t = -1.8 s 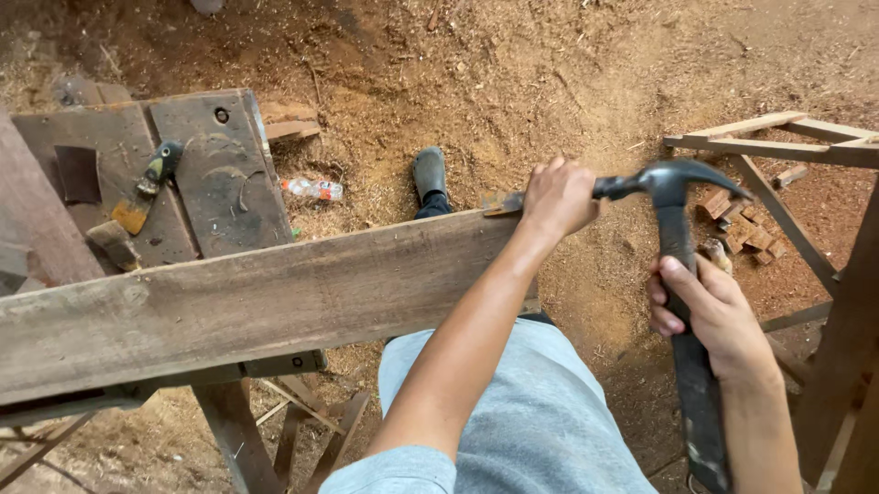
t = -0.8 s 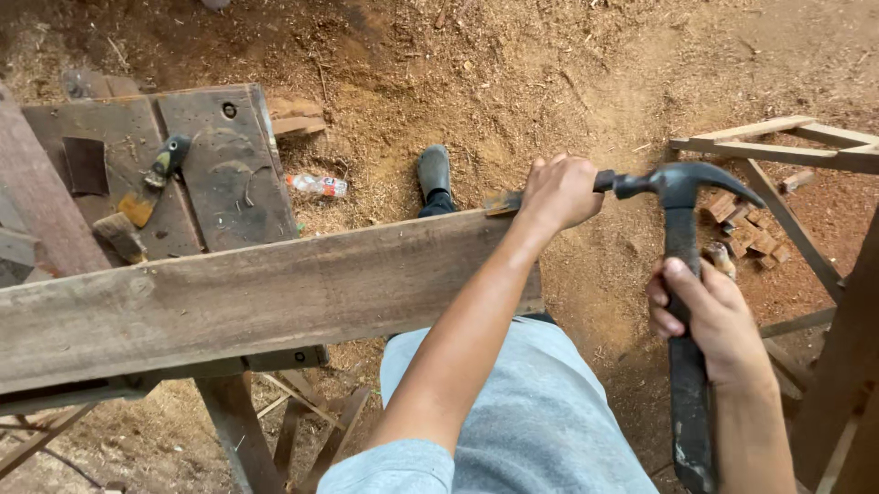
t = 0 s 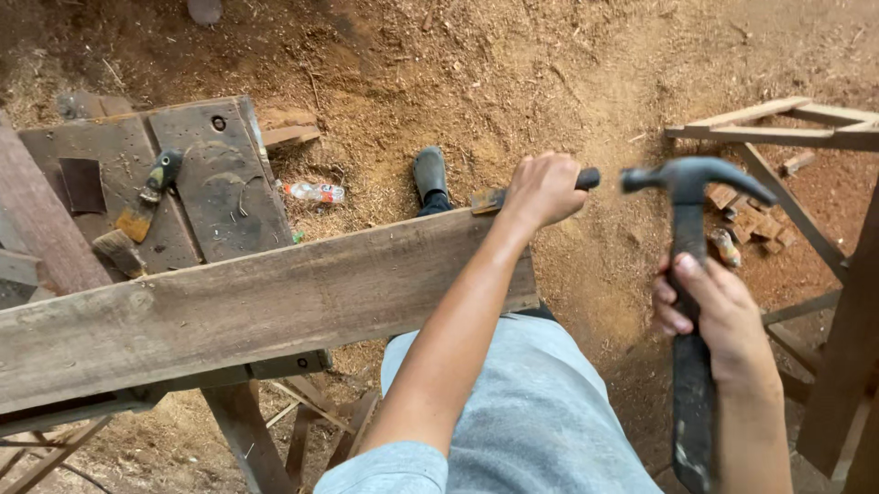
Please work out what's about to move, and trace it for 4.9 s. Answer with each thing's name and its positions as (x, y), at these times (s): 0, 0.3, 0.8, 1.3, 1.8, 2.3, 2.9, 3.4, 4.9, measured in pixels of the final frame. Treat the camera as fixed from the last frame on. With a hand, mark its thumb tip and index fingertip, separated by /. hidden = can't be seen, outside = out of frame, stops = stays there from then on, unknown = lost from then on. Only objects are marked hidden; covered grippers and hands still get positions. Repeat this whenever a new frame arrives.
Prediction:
black claw hammer: (689, 268) (689, 273) (658, 286) (645, 292) (668, 279) (663, 270) (644, 278) (686, 267) (669, 271)
chisel with black handle: (540, 191) (538, 194) (533, 202) (527, 202) (532, 199) (526, 193) (524, 195) (531, 196) (520, 196)
left hand: (571, 191)/(571, 200) (569, 192)/(566, 198) (560, 196)/(557, 204) (562, 201)/(556, 201) (561, 204)/(558, 205) (563, 198)/(559, 194) (555, 192)/(553, 200) (559, 197)/(552, 200) (564, 193)/(561, 195)
right hand: (673, 264)/(661, 275) (674, 263)/(661, 273) (654, 271)/(642, 283) (648, 278)/(624, 287) (662, 266)/(646, 283) (662, 260)/(641, 274) (643, 270)/(624, 282) (671, 254)/(657, 269) (660, 273)/(641, 284)

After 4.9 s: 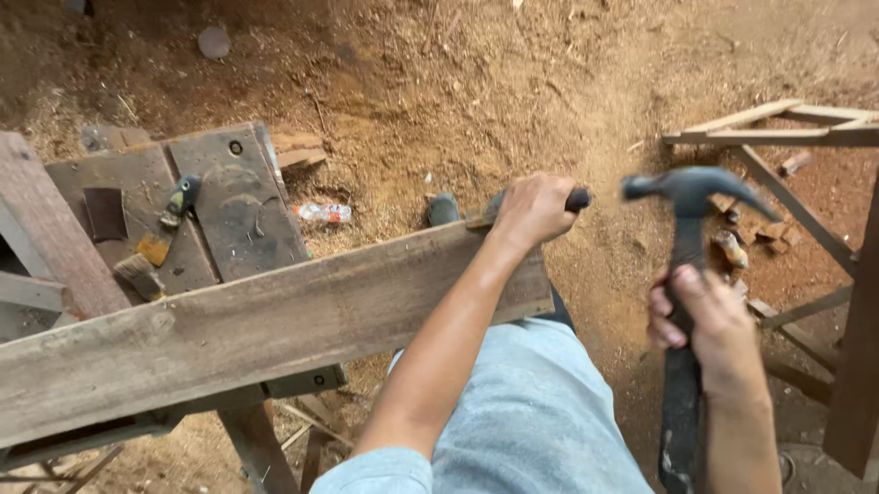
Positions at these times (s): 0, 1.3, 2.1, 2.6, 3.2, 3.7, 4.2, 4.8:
black claw hammer: (685, 274) (664, 281) (721, 293) (696, 286) (737, 292) (646, 299) (646, 301) (638, 291)
chisel with black handle: (532, 210) (527, 210) (528, 214) (534, 213) (531, 208) (527, 215) (515, 217) (510, 213)
left hand: (575, 205)/(572, 207) (560, 207)/(557, 210) (571, 213)/(560, 213) (563, 211)/(559, 216) (566, 215)/(561, 216) (560, 206)/(554, 220) (550, 212)/(548, 211) (537, 205)/(537, 216)
right hand: (676, 277)/(658, 289) (666, 283)/(654, 291) (698, 287)/(679, 296) (673, 282)/(671, 301) (714, 291)/(694, 302) (639, 297)/(636, 312) (641, 292)/(633, 307) (636, 283)/(627, 306)

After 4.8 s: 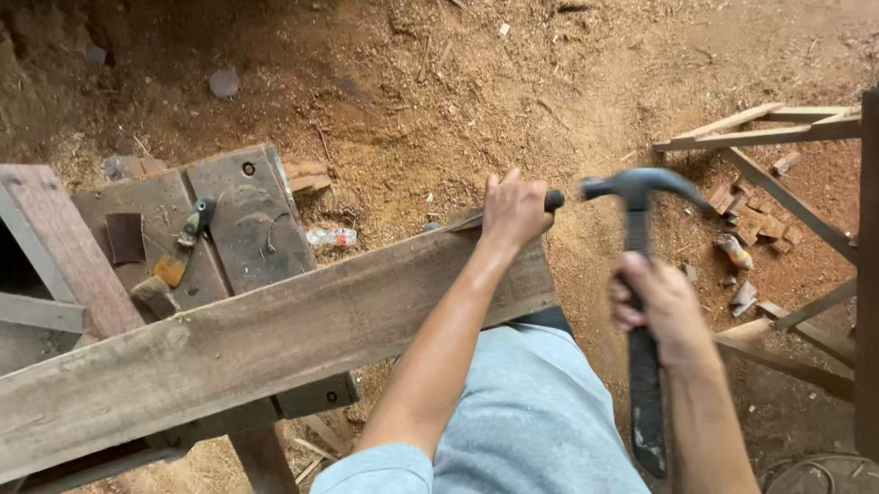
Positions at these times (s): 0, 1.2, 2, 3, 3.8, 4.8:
black claw hammer: (637, 269) (638, 275) (681, 268) (668, 270) (642, 253) (637, 269)
chisel with black handle: (511, 211) (510, 213) (509, 210) (507, 207) (500, 189) (503, 204)
left hand: (536, 202)/(537, 212) (547, 199)/(540, 206) (542, 208)/(536, 210) (549, 196)/(541, 197) (543, 207)/(528, 188) (519, 227)/(517, 199)
right hand: (634, 261)/(628, 285) (639, 273)/(632, 286) (656, 265)/(644, 278) (648, 275)/(645, 293) (620, 252)/(617, 266) (616, 269)/(614, 282)

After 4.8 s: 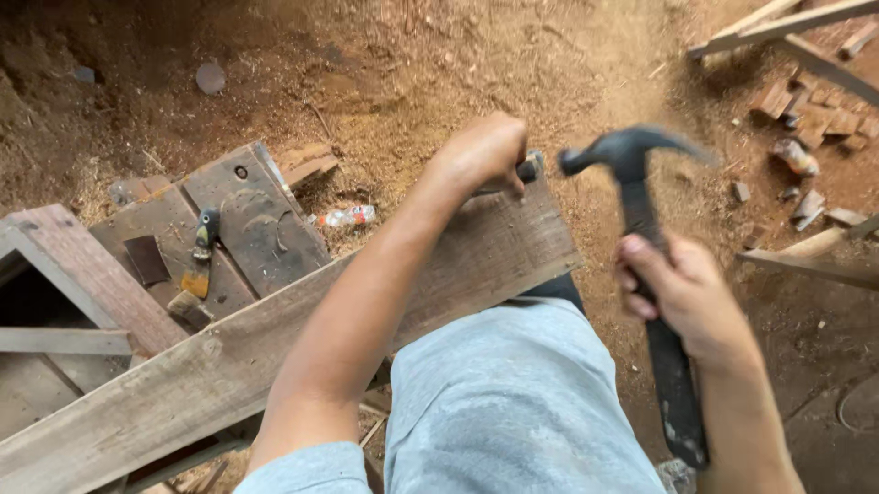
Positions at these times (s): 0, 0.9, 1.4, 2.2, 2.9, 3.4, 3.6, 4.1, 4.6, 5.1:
black claw hammer: (644, 240) (602, 248) (593, 251) (620, 249) (622, 267) (632, 266) (620, 249) (599, 268) (607, 261) (615, 235)
chisel with black handle: (494, 178) (485, 180) (479, 178) (494, 173) (491, 195) (478, 187) (474, 187) (468, 204) (451, 197) (376, 213)
left hand: (515, 202)/(509, 171) (497, 198)/(497, 166) (494, 197)/(492, 174) (513, 190)/(513, 159) (503, 215)/(504, 181) (484, 211)/(491, 178) (486, 209)/(493, 173) (480, 221)/(481, 198) (464, 209)/(466, 190) (402, 212)/(403, 214)
right hand: (620, 243)/(619, 256) (594, 246)/(596, 259) (580, 256)/(585, 271) (612, 241)/(611, 258) (611, 256)/(611, 271) (607, 267)/(603, 283) (606, 247)/(606, 269) (582, 263)/(586, 279) (585, 263)/(582, 280) (597, 242)/(601, 256)

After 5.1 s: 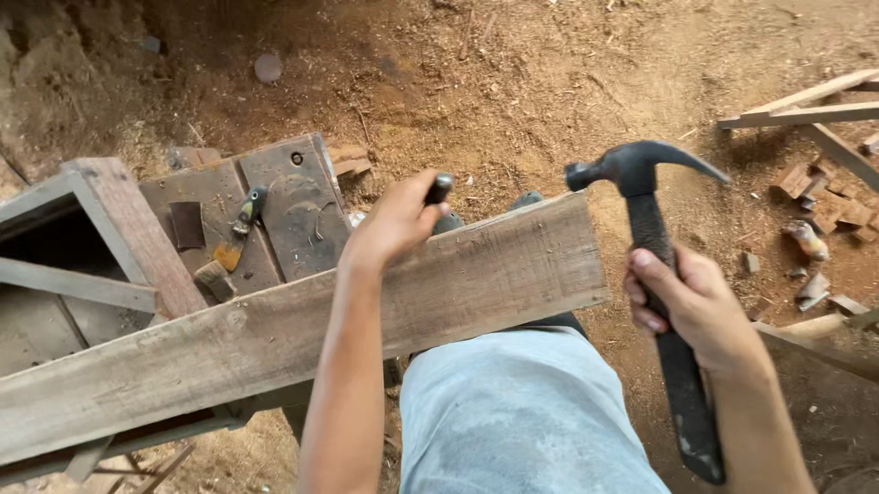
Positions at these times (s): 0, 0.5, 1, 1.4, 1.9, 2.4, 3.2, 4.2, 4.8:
black claw hammer: (652, 252) (655, 272) (748, 253) (665, 259) (676, 219) (726, 193) (691, 222) (656, 215) (673, 202)
chisel with black handle: (419, 204) (520, 183) (551, 179) (554, 176) (549, 171) (551, 170) (547, 178) (534, 180) (535, 172)
left hand: (444, 207)/(444, 209) (549, 179)/(556, 148) (589, 174)/(584, 153) (583, 168)/(585, 149) (581, 156)/(580, 145) (583, 159)/(582, 151) (579, 165)/(577, 155) (562, 170)/(565, 153) (561, 157)/(562, 153)
right hand: (635, 257)/(635, 271) (640, 273)/(632, 283) (738, 256)/(724, 268) (652, 266)/(646, 280) (661, 225)/(655, 240) (698, 192)/(688, 208) (668, 223)/(669, 241) (644, 215)/(644, 227) (658, 197)/(657, 217)

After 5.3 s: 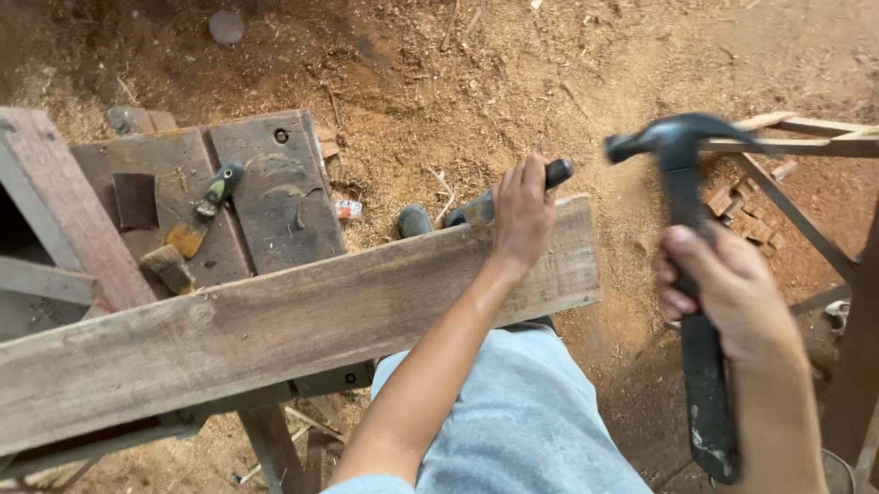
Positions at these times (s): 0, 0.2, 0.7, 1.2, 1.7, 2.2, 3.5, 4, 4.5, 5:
black claw hammer: (689, 236) (665, 236) (703, 221) (656, 242) (694, 237) (670, 230) (673, 209) (639, 234) (693, 205) (638, 231)
chisel with black handle: (522, 191) (527, 185) (521, 186) (522, 190) (523, 202) (516, 188) (511, 189) (505, 192) (508, 183) (499, 188)
left hand: (555, 175)/(560, 166) (549, 173)/(554, 169) (547, 174)/(550, 164) (543, 182)/(552, 172) (544, 195)/(550, 171) (544, 175)/(545, 168) (537, 180)/(539, 164) (537, 178)/(540, 167) (532, 179)/(534, 164) (533, 177)/(530, 156)
right hand: (666, 237)/(663, 249) (649, 237)/(652, 252) (666, 222)/(667, 235) (641, 245)/(646, 258) (671, 234)/(671, 245) (649, 230)/(650, 248) (644, 213)/(646, 224) (627, 229)/(629, 245) (661, 207)/(654, 222) (624, 229)/(626, 248)

